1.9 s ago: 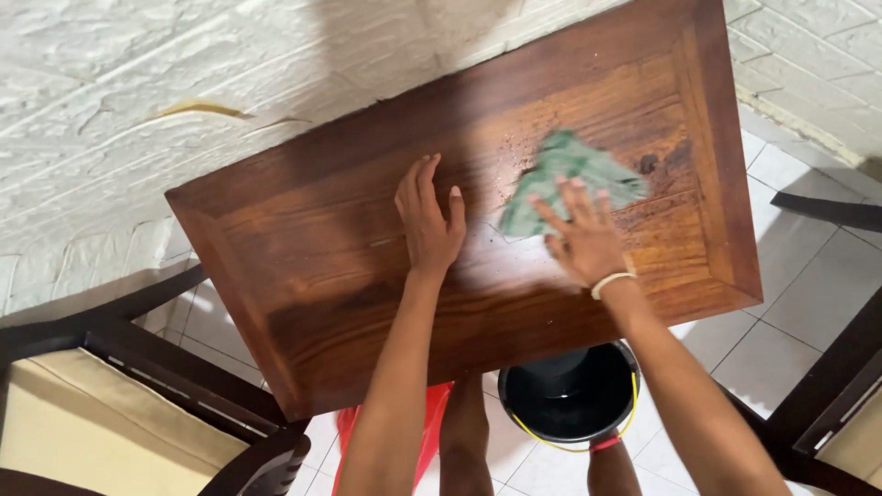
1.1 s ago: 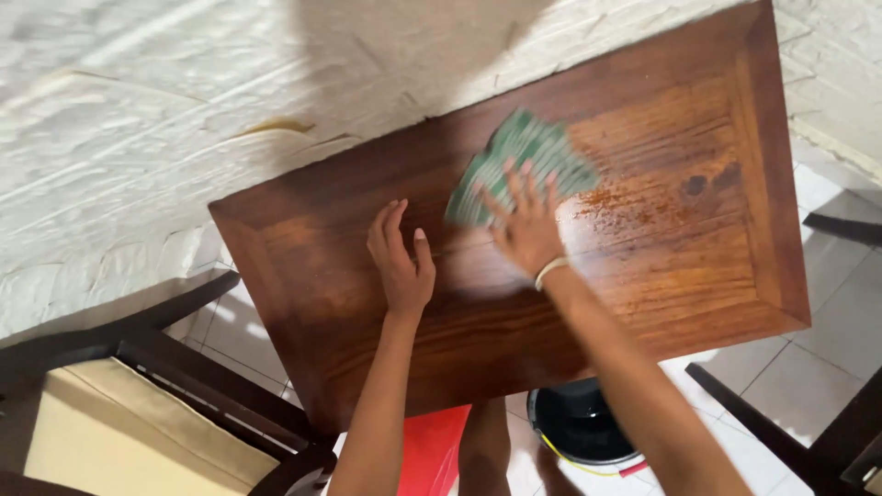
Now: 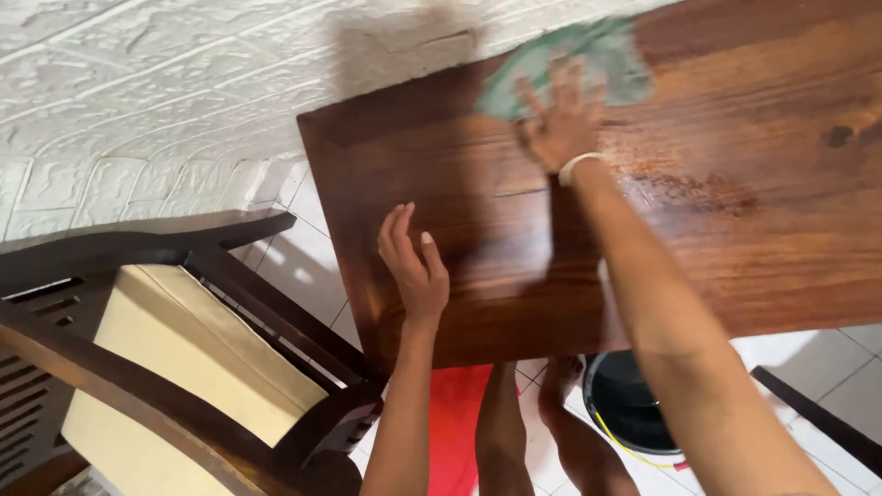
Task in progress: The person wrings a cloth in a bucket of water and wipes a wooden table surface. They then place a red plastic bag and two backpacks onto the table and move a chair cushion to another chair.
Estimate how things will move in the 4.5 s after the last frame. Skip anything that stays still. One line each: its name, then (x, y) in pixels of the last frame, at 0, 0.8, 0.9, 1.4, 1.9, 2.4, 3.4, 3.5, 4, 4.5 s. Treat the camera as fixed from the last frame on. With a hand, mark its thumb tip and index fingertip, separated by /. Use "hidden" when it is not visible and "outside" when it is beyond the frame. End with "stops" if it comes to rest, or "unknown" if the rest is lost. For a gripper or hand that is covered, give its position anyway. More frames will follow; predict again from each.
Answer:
green checked cloth: (568, 66) (670, 38) (630, 45) (359, 171) (432, 101) (357, 141) (314, 152) (332, 144) (483, 237) (347, 241)
left hand: (421, 236)/(412, 209) (392, 208)/(376, 183) (398, 214)/(381, 189) (344, 246)/(319, 228) (327, 256)/(300, 237) (281, 232)/(281, 209) (283, 283)/(274, 266) (279, 287)/(268, 269) (328, 292)/(316, 276) (299, 319)/(293, 300)
right hand: (517, 130)/(516, 80) (620, 82)/(624, 33) (583, 82)/(591, 39) (357, 232)/(338, 203) (398, 139)/(395, 100) (357, 199)/(338, 175) (323, 202)/(299, 172) (342, 199)/(324, 163) (494, 295)/(471, 260) (346, 297)/(330, 271)

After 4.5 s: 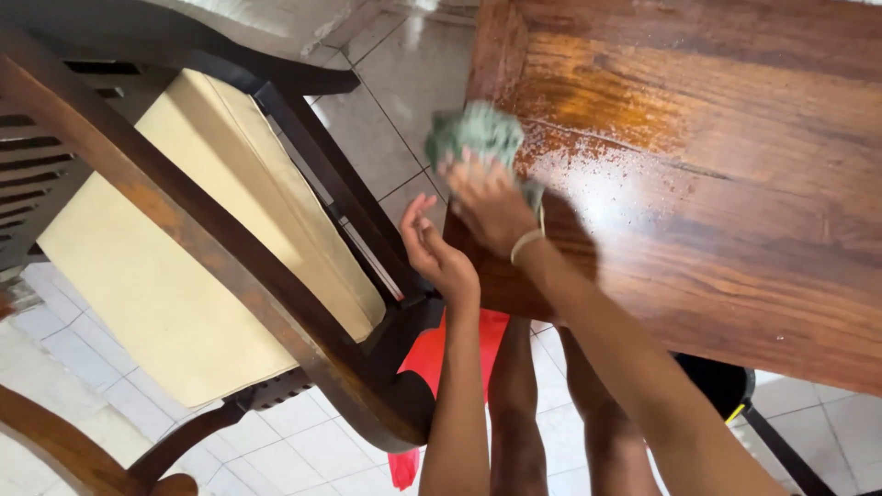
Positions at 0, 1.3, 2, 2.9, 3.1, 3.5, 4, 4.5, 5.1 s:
green checked cloth: (477, 146) (699, 205) (677, 242) (806, 269) (702, 266) (850, 329) (602, 266) (725, 292) (474, 241)
left hand: (423, 222)/(422, 198) (561, 193)/(569, 167) (634, 223)/(643, 197) (691, 253)/(703, 230) (664, 259)/(676, 236) (622, 306)/(631, 282) (546, 314)/(554, 287) (493, 316)/(485, 287) (451, 325)/(430, 292)
right hand: (450, 208)/(443, 173) (649, 242)/(658, 209) (620, 272)/(635, 239) (726, 281)/(760, 251) (643, 295)/(659, 262) (780, 350)/(802, 321) (546, 303)/(562, 270) (665, 318)/(682, 287) (449, 294)/(434, 266)

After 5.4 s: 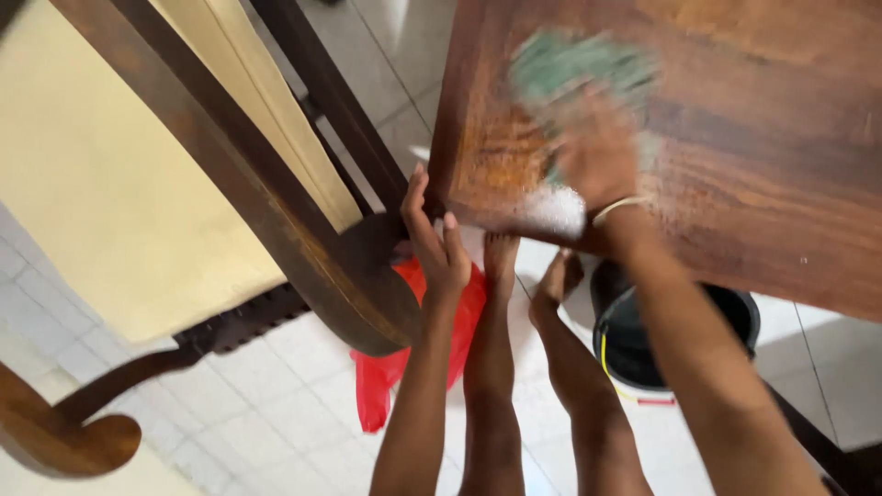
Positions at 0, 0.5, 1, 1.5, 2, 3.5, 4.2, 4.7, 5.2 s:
green checked cloth: (584, 83) (571, 156) (806, 209) (744, 209) outside (823, 103) outside outside outside
left hand: (445, 217)/(425, 179) (501, 221)/(490, 182) (687, 208)/(679, 159) (736, 233)/(739, 194) (823, 234)/(829, 195) (796, 130)/(825, 85) (633, 75)/(638, 29) (564, 50)/(558, 5) (580, 37)/outside
right hand: (561, 146)/(555, 105) (531, 211)/(535, 174) (732, 247)/(752, 206) (678, 240)/(698, 206) outside (748, 147)/(780, 98) (826, 69)/(880, 8) (576, 72)/(570, 22) outside

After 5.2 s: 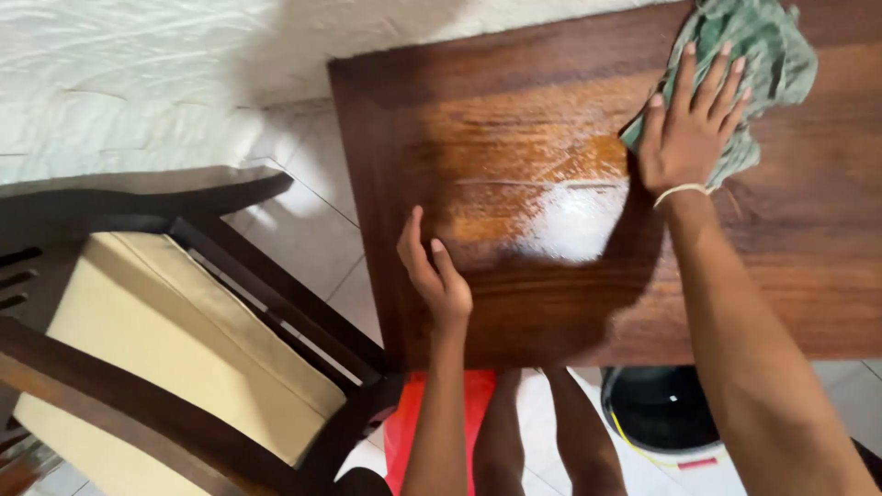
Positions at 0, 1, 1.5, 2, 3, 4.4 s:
green checked cloth: (736, 69) (442, 291) (383, 241) (523, 318) (732, 158) hidden
left hand: (430, 241)/(417, 210) (352, 325)/(344, 294) (340, 375)/(330, 343) (379, 358)/(371, 323) (595, 265)/(592, 228) (648, 235)/(653, 201)
right hand: (653, 92)/(686, 42) (457, 336)/(432, 320) (379, 310)/(353, 286) (541, 359)/(516, 341) (692, 217)/(702, 173) unknown

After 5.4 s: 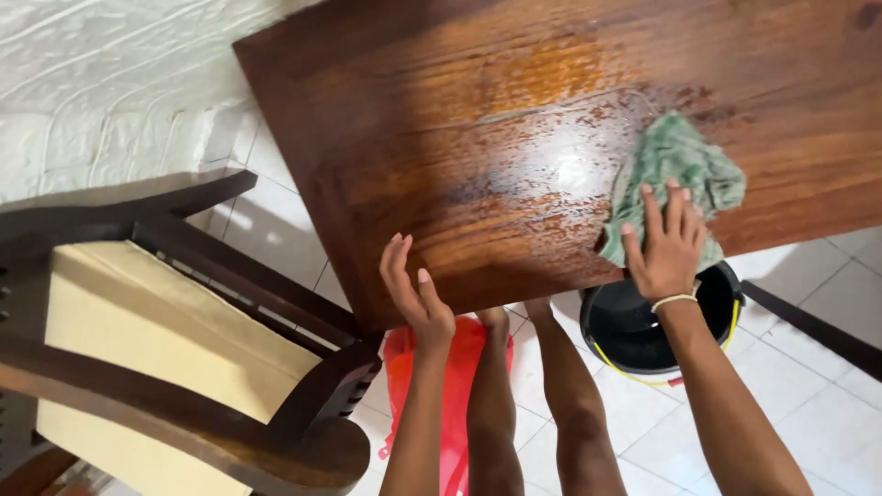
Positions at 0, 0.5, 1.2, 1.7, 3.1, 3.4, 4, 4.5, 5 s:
green checked cloth: (673, 179) (496, 158) (555, 241) (596, 235) outside outside outside outside outside
left hand: (416, 268)/(407, 234) (354, 303)/(343, 271) (356, 326)/(347, 292) (385, 339)/(374, 297) outside outside outside outside outside
right hand: (623, 228)/(640, 187) (451, 219)/(455, 176) (540, 285)/(533, 264) (571, 263)/(580, 239) outside outside outside outside outside

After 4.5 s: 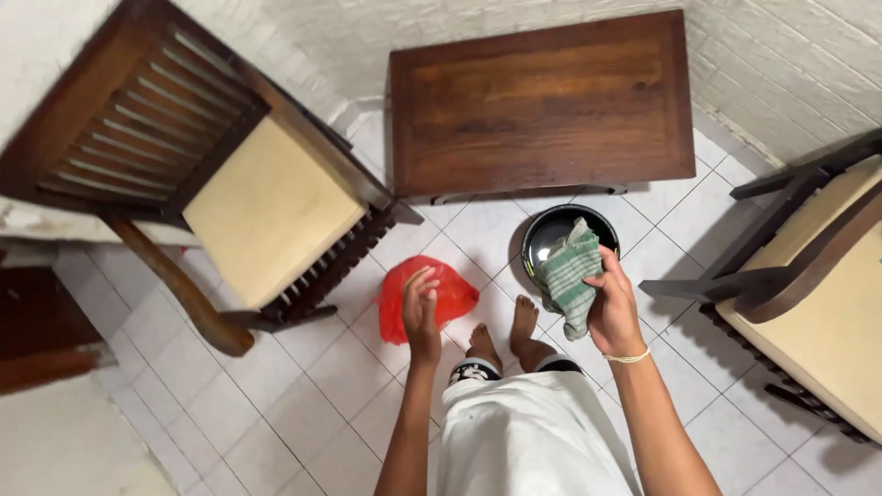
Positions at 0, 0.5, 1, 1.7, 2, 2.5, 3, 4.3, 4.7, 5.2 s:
green checked cloth: (571, 276) (522, 300) (537, 279) (561, 259) (556, 249) stops
red plastic bag: (422, 298) (422, 298) (422, 298) (422, 298) (422, 298) (422, 298) (422, 298) (408, 307) (415, 332) (436, 293)
left hand: (429, 290)/(429, 268) (412, 314)/(411, 295) (495, 273)/(494, 261) (538, 256)/(536, 245) (532, 258)/(530, 247) (498, 267)/(494, 257) (431, 286)/(426, 276) (393, 348)/(389, 343) (374, 353)/(374, 349) (362, 327)/(363, 319)
right hand: (590, 280)/(588, 248) (533, 299)/(532, 275) (543, 279)/(544, 262) (562, 262)/(572, 249) (562, 262)/(565, 249) (535, 264)/(536, 251) (468, 276)/(465, 261) (416, 330)/(405, 325) (414, 316)/(407, 317) (448, 295)/(447, 289)

